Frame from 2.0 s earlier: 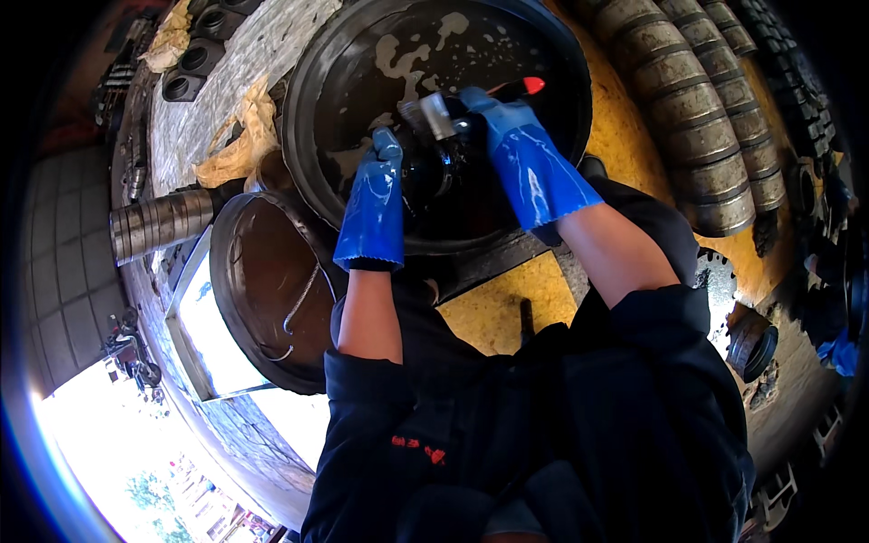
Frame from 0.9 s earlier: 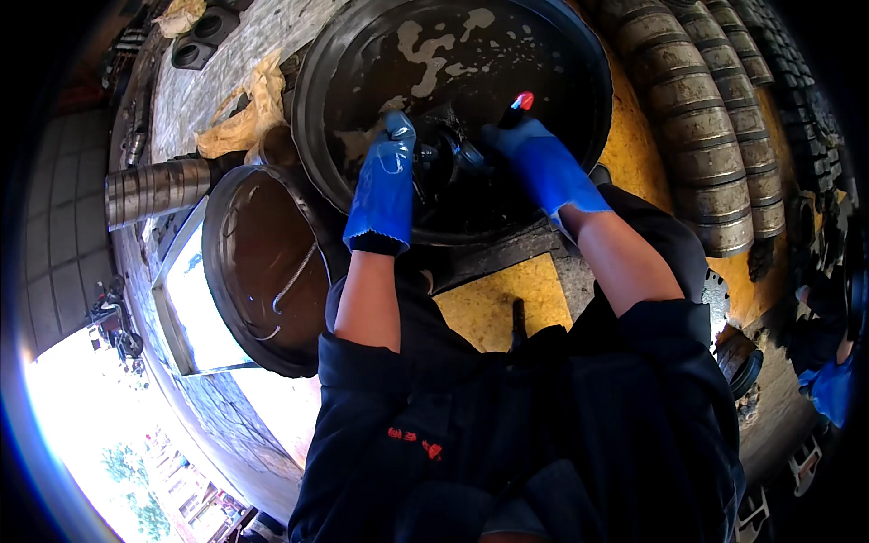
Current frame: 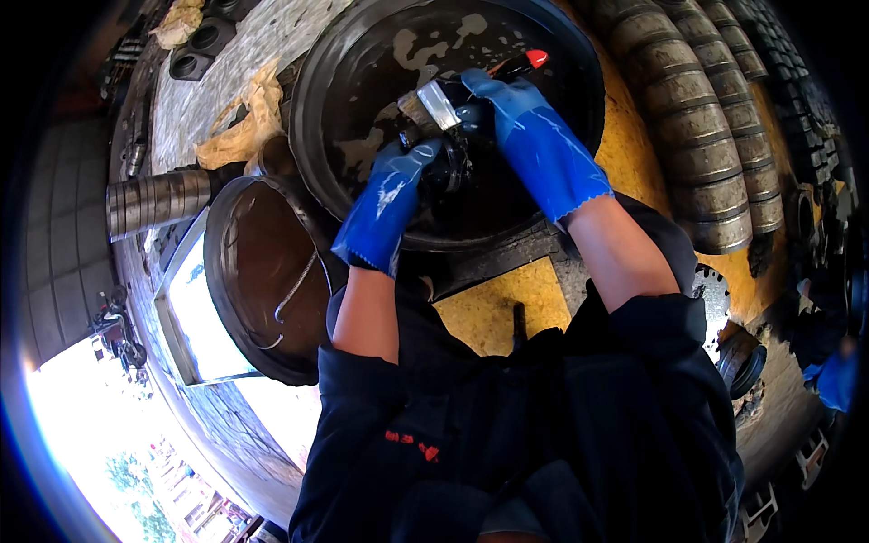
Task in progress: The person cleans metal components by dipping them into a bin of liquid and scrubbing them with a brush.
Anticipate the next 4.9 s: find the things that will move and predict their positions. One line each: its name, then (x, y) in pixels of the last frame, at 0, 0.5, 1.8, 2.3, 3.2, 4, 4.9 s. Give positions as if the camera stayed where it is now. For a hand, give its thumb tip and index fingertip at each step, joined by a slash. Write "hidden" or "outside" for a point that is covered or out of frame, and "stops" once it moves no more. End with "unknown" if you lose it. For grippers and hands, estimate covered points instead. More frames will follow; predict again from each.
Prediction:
paintbrush with red-tipped black handle: (472, 87) (520, 106) (497, 113) (499, 113) (489, 113) (552, 64) (558, 73)
dark square metal plate with ring opening: (437, 147) (404, 123) (451, 148) (453, 150) outside hidden hidden
left hand: (432, 139)/(431, 131) (402, 116)/(410, 108) (474, 171)/(454, 144) (478, 175)/(454, 155) outside (472, 169)/(452, 149) (392, 122)/(374, 105)
right hand: (479, 81)/(482, 89) (505, 95)/(515, 100) (479, 116)/(494, 111) (481, 114)/(497, 114) (487, 121)/(491, 117) (534, 65)/(539, 71) (544, 75)/(547, 70)

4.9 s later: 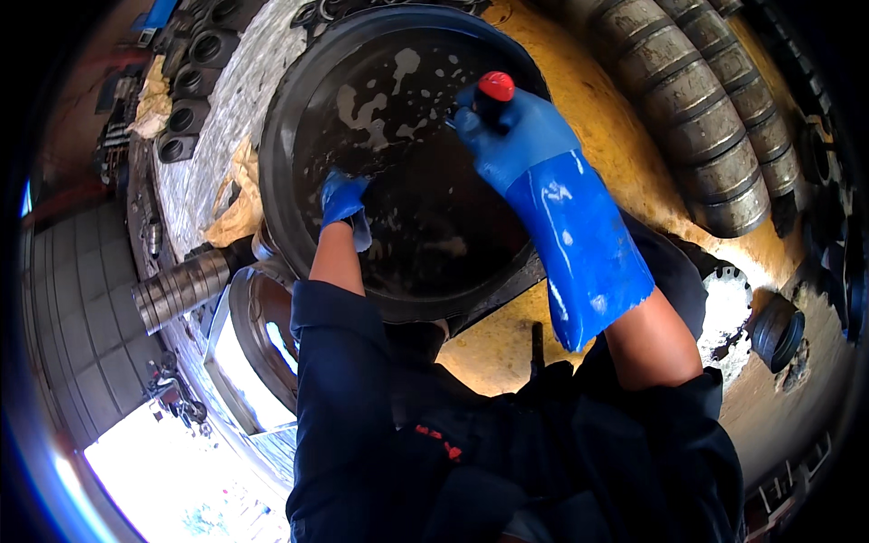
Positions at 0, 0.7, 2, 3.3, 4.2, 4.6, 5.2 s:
paintbrush with red-tipped black handle: (489, 106) (462, 118) (434, 134) (417, 215) (468, 155) (465, 165) (430, 206)
dark square metal plate with ring opening: hidden hidden (327, 185) (413, 227) hidden hidden hidden
left hand: (367, 176)/(347, 163) (362, 208)/(353, 184) (319, 204)/(311, 194) (422, 221)/(407, 222) (443, 204)/(437, 193) (450, 200)/(442, 189) (437, 220)/(427, 208)
right hand: (470, 117)/(477, 104) (446, 131)/(457, 115) (430, 147)/(437, 133) (433, 216)/(432, 202) (466, 175)/(461, 156) (460, 178)/(460, 162) (441, 196)/(443, 191)

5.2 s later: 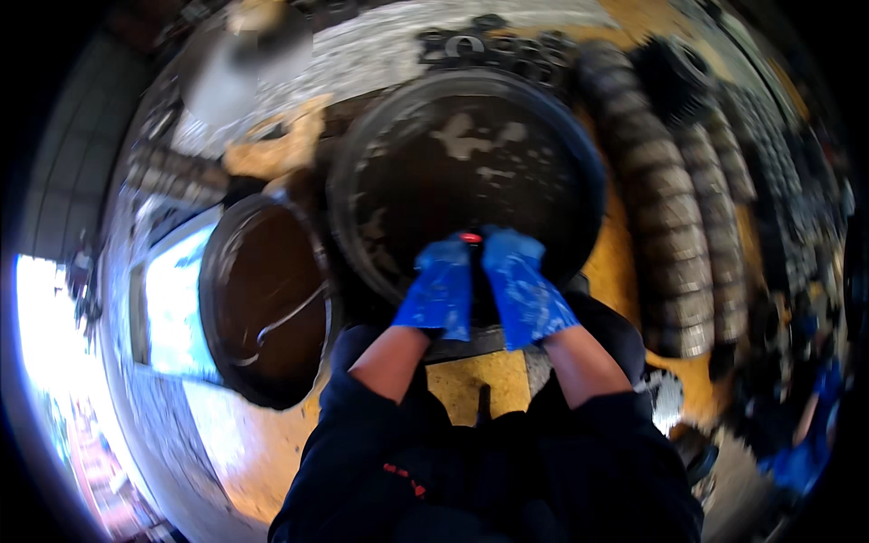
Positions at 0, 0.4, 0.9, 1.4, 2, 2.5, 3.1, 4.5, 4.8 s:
paintbrush with red-tipped black handle: (477, 240) (468, 237) (467, 235) (465, 235) (464, 237) (523, 225) (516, 214) (481, 270) (486, 271)
left hand: (474, 254)/(469, 241) (468, 265)/(461, 249) (465, 261)/(457, 247) (463, 261)/(456, 246) (461, 258)/(456, 243) (451, 249)/(440, 233) (449, 244)/(446, 228) (419, 242)/(434, 218) (425, 241)/(440, 211)
right hand: (492, 237)/(491, 235) (486, 243)/(483, 237) (483, 241)/(480, 235) (481, 243)/(479, 236) (481, 243)/(480, 236) (508, 223)/(519, 219) (509, 209)/(508, 212) (461, 276)/(459, 268) (476, 284)/(481, 282)

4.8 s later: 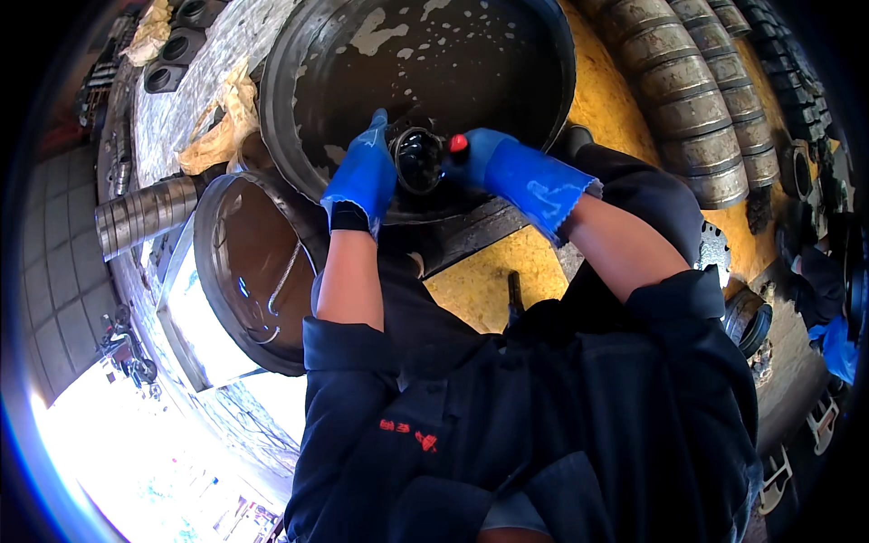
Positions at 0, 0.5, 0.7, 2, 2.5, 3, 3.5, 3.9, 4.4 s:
paintbrush with red-tipped black handle: (454, 155) (444, 105) (462, 102) (467, 93) (468, 88) (480, 92) (428, 75) (473, 88) (440, 86)
dark square metal plate with ring opening: (418, 159) (417, 158) (424, 156) (382, 123) (378, 125) (390, 127) (394, 135) (389, 126) (388, 124)
left hand: (373, 151)/(378, 115) (371, 159)/(368, 121) (397, 138)/(402, 121) (337, 115)/(355, 108) (324, 114)/(357, 114) (350, 120)/(355, 114) (357, 128)/(352, 119) (344, 128)/(348, 118) (359, 141)/(339, 111)
right hand: (446, 172)/(454, 169) (427, 109)/(431, 112) (445, 100)/(459, 111) (455, 82)/(464, 93) (455, 78)/(463, 88) (461, 84)/(473, 94) (407, 86)/(415, 88) (471, 80)/(476, 90) (430, 85)/(432, 85)

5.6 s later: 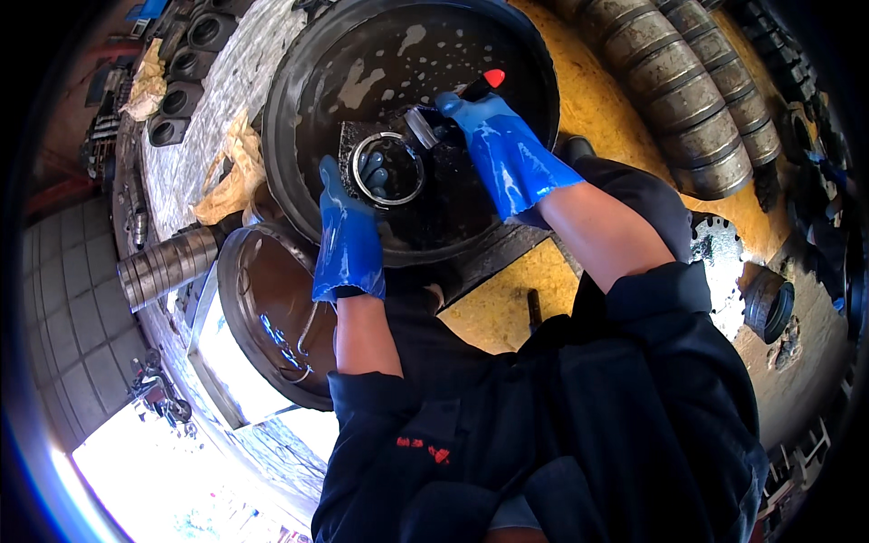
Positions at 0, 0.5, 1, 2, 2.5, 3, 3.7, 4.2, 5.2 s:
paintbrush with red-tipped black handle: (451, 109) (442, 108) (455, 90) (434, 118) (401, 131) (412, 159) (470, 127) (412, 143) (459, 116)
dark square metal plate with ring opening: (387, 168) (384, 165) (428, 172) hidden hidden (398, 173) (399, 171) (389, 174) (399, 166)
left hand: (320, 159)/(360, 153) (314, 155)/(357, 151) (409, 160)/(403, 164) unknown
right hand: (434, 105)/(441, 108) (438, 102)/(444, 106) (448, 85)/(458, 94) (418, 114)/(413, 118) (397, 123)/(394, 128) (414, 161)/(396, 146) (458, 132)/(474, 134) (399, 142)/(396, 143) (443, 115)/(444, 122)

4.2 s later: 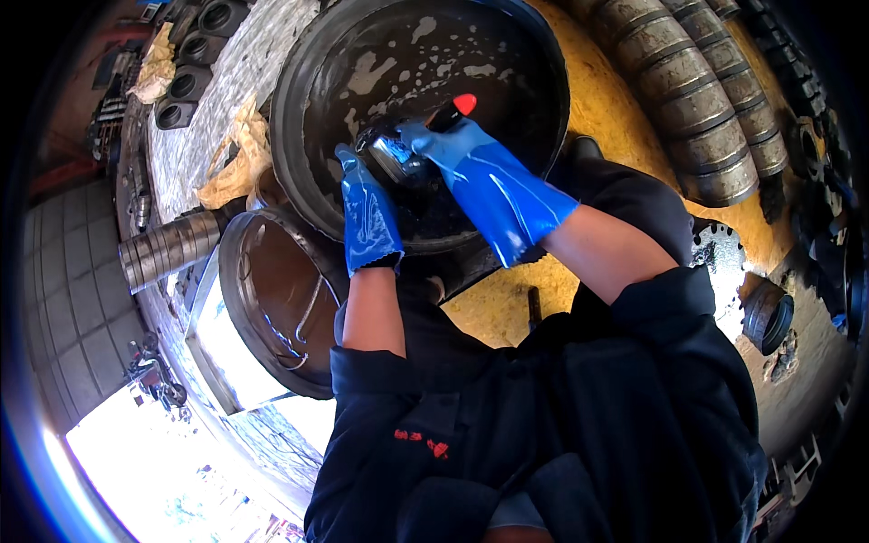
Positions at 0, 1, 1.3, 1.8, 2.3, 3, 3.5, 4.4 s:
paintbrush with red-tipped black handle: (422, 133) (469, 109) (447, 114) (465, 125) (443, 138) (467, 129) (457, 120) (457, 149)
dark square metal plate with ring opening: (398, 163) (407, 156) (410, 165) (416, 153) (415, 140) (420, 129) (412, 160) (426, 173)
left hand: (358, 142)/(396, 129) (362, 137)/(387, 125) (364, 139)/(378, 129) (373, 133)/(384, 125) (415, 135)/(397, 120) (421, 123)/(408, 120) (388, 129)/(397, 137) (399, 152)/(404, 154)
right hand: (409, 131)/(405, 133) (454, 107)/(455, 115) (452, 107)/(459, 114) (447, 131)/(455, 125) (437, 138)/(435, 123) (449, 127)/(463, 127) (445, 137)/(455, 131) (440, 166)/(457, 155)

